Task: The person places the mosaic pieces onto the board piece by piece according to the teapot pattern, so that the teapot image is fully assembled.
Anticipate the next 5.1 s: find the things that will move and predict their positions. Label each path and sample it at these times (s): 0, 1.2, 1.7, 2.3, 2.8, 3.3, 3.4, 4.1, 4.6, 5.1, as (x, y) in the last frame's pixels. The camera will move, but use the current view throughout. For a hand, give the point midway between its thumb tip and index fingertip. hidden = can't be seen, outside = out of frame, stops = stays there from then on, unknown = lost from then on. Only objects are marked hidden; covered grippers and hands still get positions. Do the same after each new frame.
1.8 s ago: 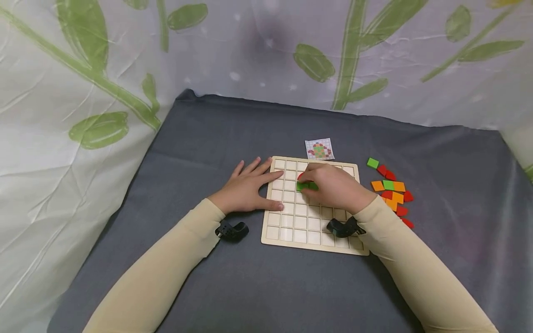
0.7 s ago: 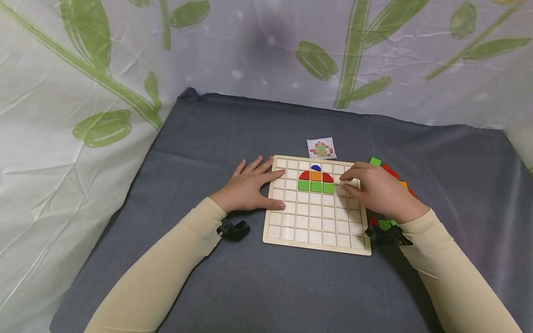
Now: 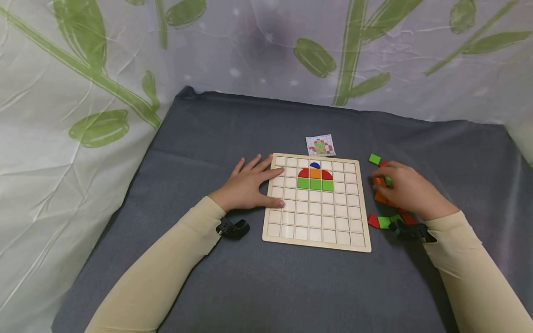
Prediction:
orange square tile: (379, 182) (366, 182) (334, 192) (326, 197) stops
right hand: (362, 183) (350, 187) (323, 196) (313, 201) (314, 199) (316, 197) (317, 198) (362, 182) (378, 182) (375, 185)

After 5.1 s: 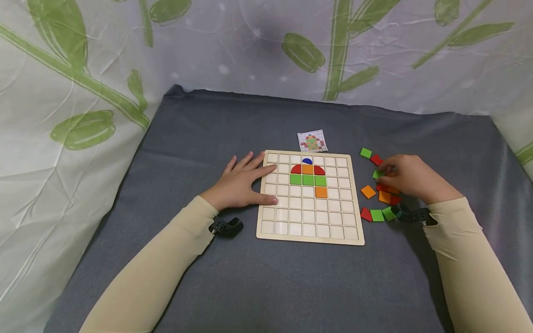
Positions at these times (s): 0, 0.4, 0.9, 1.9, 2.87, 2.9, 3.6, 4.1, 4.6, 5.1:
green square tile: (377, 174) (369, 175) (360, 174) (309, 190) stops
orange square tile: (368, 191) (368, 191) (368, 191) (368, 191) (368, 191) (368, 191) (368, 191) (363, 189) (362, 189) (344, 185)
right hand: (368, 178) (360, 179) (351, 177) (300, 195) (324, 192) (327, 191) (362, 188) (354, 193) (352, 192) (333, 191)

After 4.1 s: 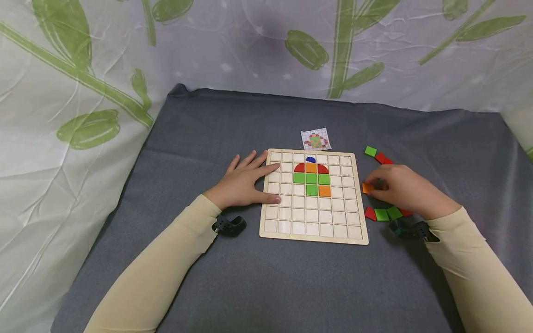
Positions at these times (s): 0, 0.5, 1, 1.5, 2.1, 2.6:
orange square tile: (367, 188) (367, 188) (348, 184) (310, 187) (297, 188) (299, 190)
right hand: (358, 192) (356, 192) (337, 190) (301, 192) (289, 192) (292, 193)

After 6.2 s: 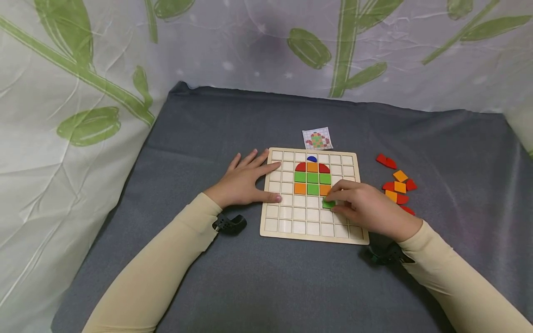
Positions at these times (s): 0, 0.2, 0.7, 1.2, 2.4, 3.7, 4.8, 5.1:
orange square tile: (391, 196) (391, 196) (391, 196) hidden (391, 196) (350, 194) (313, 200) (313, 201)
right hand: (321, 207) (320, 207) (318, 207) (339, 205) (378, 200) (336, 196) (303, 204) (309, 207)

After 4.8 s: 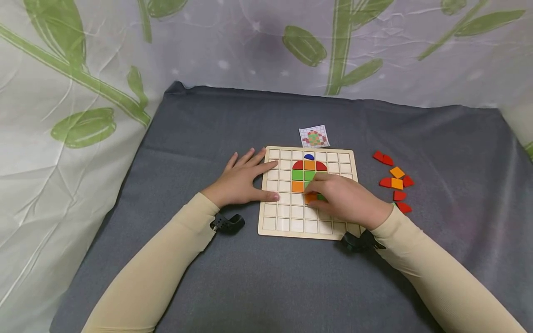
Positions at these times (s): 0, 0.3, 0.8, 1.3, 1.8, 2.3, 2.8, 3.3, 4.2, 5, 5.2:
green square tile: (380, 211) (380, 211) (380, 211) (380, 211) (382, 212) (361, 203) (318, 193) (298, 196) stops
right hand: (301, 202) (306, 205) (341, 203) (365, 210) (371, 215) (350, 206) (307, 196) (289, 200) (305, 201) (356, 191) (368, 188)

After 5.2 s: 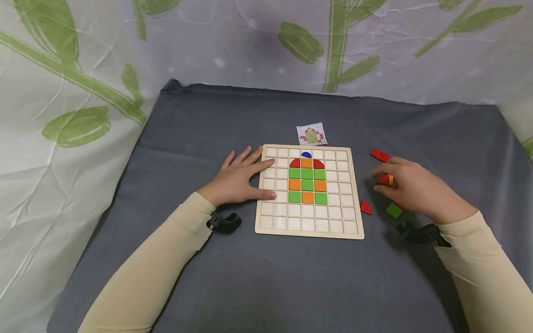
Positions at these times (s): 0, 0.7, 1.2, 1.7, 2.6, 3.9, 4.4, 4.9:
orange square tile: (391, 180) (391, 180) (392, 183) (371, 189) (322, 211) stops
green square tile: (394, 210) (394, 210) (394, 210) (394, 210) (394, 210) (394, 210) (392, 205) (386, 202)
right hand: (365, 185) (384, 182) (383, 188) (362, 194) (315, 215) (373, 209) (378, 207) (382, 208)

